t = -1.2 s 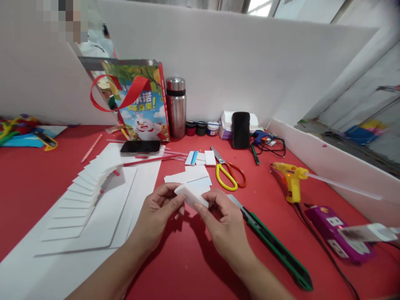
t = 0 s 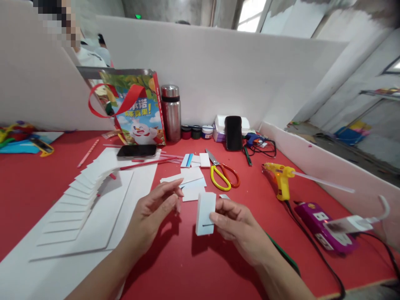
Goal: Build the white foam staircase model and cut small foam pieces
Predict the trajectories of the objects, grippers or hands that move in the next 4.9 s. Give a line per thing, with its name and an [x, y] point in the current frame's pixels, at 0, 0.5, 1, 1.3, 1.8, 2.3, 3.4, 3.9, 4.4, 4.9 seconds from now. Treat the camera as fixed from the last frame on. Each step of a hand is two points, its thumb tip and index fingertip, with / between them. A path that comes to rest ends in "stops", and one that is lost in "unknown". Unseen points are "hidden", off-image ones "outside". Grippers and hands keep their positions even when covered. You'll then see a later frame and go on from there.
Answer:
green utility knife: [277, 248] [277, 248] [277, 248] [277, 248] [277, 248] [257, 224] [236, 226] [216, 223] [213, 225] [217, 230]
small pale blue foam piece with black line: [206, 213] [195, 228] [200, 218] [198, 221] [196, 222] [196, 220] [199, 224] stops
left hand: [177, 200]/[184, 183] [189, 208]/[194, 204] [192, 232]/[196, 223] [192, 236]/[198, 224] [192, 235]/[197, 222] [194, 231]/[195, 220] [198, 234]/[197, 222] [199, 234]/[198, 224] stops
right hand: [211, 213]/[210, 217] [199, 226]/[202, 230] [199, 217]/[208, 223] [199, 219]/[205, 225] [199, 220]/[205, 225] [250, 215]/[251, 214] [237, 242]/[223, 226] [233, 251]/[210, 218] [233, 252]/[209, 219] [234, 266]/[211, 231]

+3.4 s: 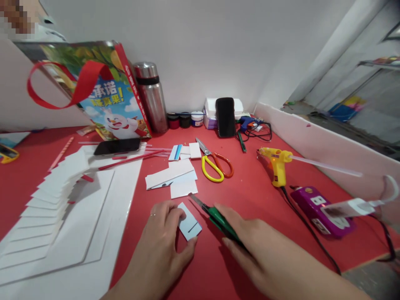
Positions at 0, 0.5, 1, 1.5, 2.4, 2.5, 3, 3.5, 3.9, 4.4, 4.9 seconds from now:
green utility knife: [226, 227] [205, 223] [201, 225] [207, 230] [220, 248] [221, 250] [229, 261] [251, 269] [252, 215] [266, 227] [266, 227]
small pale blue foam piece with black line: [189, 222] [188, 223] [187, 223] [187, 223] [187, 224] [187, 224] [187, 225] [186, 224] [188, 225] [179, 213] [186, 223]
left hand: [188, 233]/[186, 221] [189, 233]/[187, 223] [189, 233]/[186, 224] [191, 233]/[186, 225] [190, 233]/[186, 225] [190, 234]/[186, 226] [190, 234]/[186, 224] [189, 234]/[184, 219] [185, 240]/[179, 216] [183, 224]/[179, 203] [190, 232]/[189, 203]
right hand: [230, 239]/[215, 221] [225, 249]/[201, 214] [224, 251]/[200, 215] [226, 264]/[202, 228] [258, 293]/[211, 232] [263, 299]/[213, 237] outside/[225, 245] [274, 285]/[245, 239] [255, 222]/[249, 202] outside/[210, 247] [256, 268]/[240, 234]

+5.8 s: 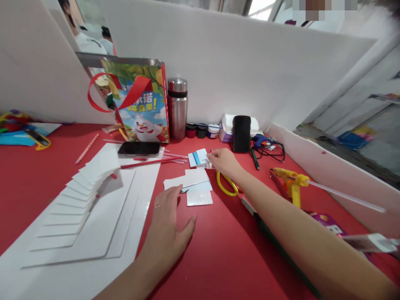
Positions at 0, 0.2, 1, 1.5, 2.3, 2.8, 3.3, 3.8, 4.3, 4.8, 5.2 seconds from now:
small white foam rectangle: hidden hidden hidden [162, 187] [182, 191] [206, 212] stops
small white foam rectangle: [199, 197] [199, 197] [199, 197] [199, 197] [201, 209] hidden hidden hidden hidden hidden hidden
long white foam strip: [186, 180] [186, 180] [186, 180] [188, 180] [190, 187] stops
left hand: [190, 213]/[184, 187] [189, 211]/[183, 187] [188, 202]/[188, 188] [162, 187]/[161, 182] [188, 202]/[180, 187] [202, 224]/[205, 202] [196, 219]/[202, 198] [193, 207]/[198, 202] [192, 210]/[197, 197] stops
right hand: [206, 156]/[209, 159] [215, 158]/[210, 151] [209, 185]/[209, 148] [212, 188]/[205, 186] [205, 216]/[203, 204] [214, 220]/[207, 198] [210, 214]/[207, 209] [211, 214]/[209, 212] [210, 214]/[210, 214] stops

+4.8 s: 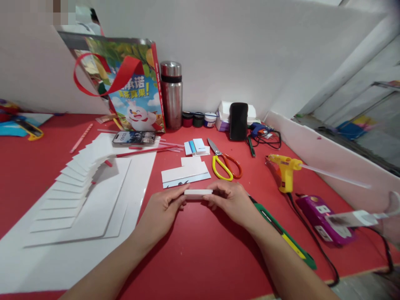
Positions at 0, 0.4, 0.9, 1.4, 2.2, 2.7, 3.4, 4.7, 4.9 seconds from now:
green utility knife: [279, 230] [279, 230] [279, 230] [279, 230] [279, 230] [279, 230] [279, 230] [272, 221] [263, 216]
small white foam rectangle: [198, 194] [198, 195] [197, 203] [193, 206] [198, 203] [199, 203] [200, 218] [205, 211] [205, 210]
left hand: [185, 195]/[190, 182] [185, 194]/[191, 184] [188, 199]/[195, 191] [187, 201]/[192, 189] [189, 194]/[197, 189] [187, 193]/[192, 189] [195, 221]/[196, 224] [187, 226]/[206, 215] [185, 229]/[208, 209]
right hand: [204, 195]/[205, 197] [204, 196]/[205, 199] [202, 198]/[203, 197] [193, 218]/[189, 198] [199, 215]/[194, 195] [201, 214]/[199, 200] [206, 219]/[207, 213] [269, 229]/[269, 214] [268, 224]/[261, 205]

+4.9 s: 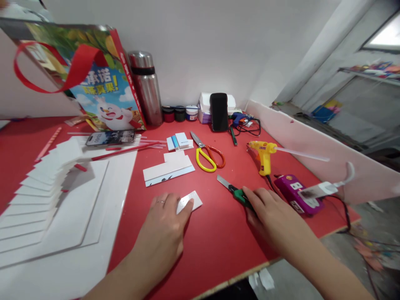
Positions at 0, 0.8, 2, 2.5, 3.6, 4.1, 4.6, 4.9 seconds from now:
green utility knife: [242, 198] [213, 203] [218, 217] [245, 222] [230, 236] stops
small white foam rectangle: [190, 202] [191, 199] [190, 200] [191, 201] [205, 208] [197, 201] [196, 196] [196, 198]
left hand: [170, 223]/[193, 201] [176, 223]/[195, 198] [179, 221]/[195, 195] [178, 217]/[195, 198] [184, 221]/[203, 201] [181, 214]/[199, 194] [186, 211]/[195, 186] [184, 213]/[197, 190]
right hand: [250, 206]/[243, 190] [224, 215]/[209, 198] [241, 242]/[213, 206] [244, 226]/[230, 215] [216, 210]/[221, 208] [227, 200]/[232, 201] [252, 230]/[245, 213] [195, 209]/[192, 195]

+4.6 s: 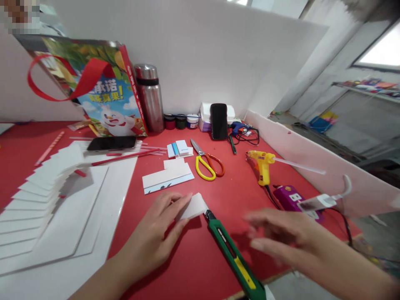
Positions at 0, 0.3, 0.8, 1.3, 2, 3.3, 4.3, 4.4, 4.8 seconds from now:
small white foam rectangle: [194, 206] [194, 208] [189, 146] [182, 145] stops
small white foam rectangle: hidden hidden [184, 198] [180, 192] [141, 173] [177, 194] [177, 195] [177, 196] [176, 199]
long white foam strip: [167, 175] [167, 175] [167, 175] [161, 175] [186, 228] [194, 188] [188, 191] [188, 192] [185, 194]
left hand: [183, 221]/[193, 195] [181, 223]/[195, 199] [173, 207]/[183, 191] [171, 203]/[179, 184] [139, 187]/[131, 164] [169, 205]/[176, 186] [171, 196]/[178, 183] stops
right hand: [251, 243]/[244, 224] [193, 219]/[190, 204] [191, 151]/[195, 144] [181, 177]/[173, 162] [212, 243]/[203, 222] [209, 193]/[198, 172] [189, 198]/[181, 183] stops

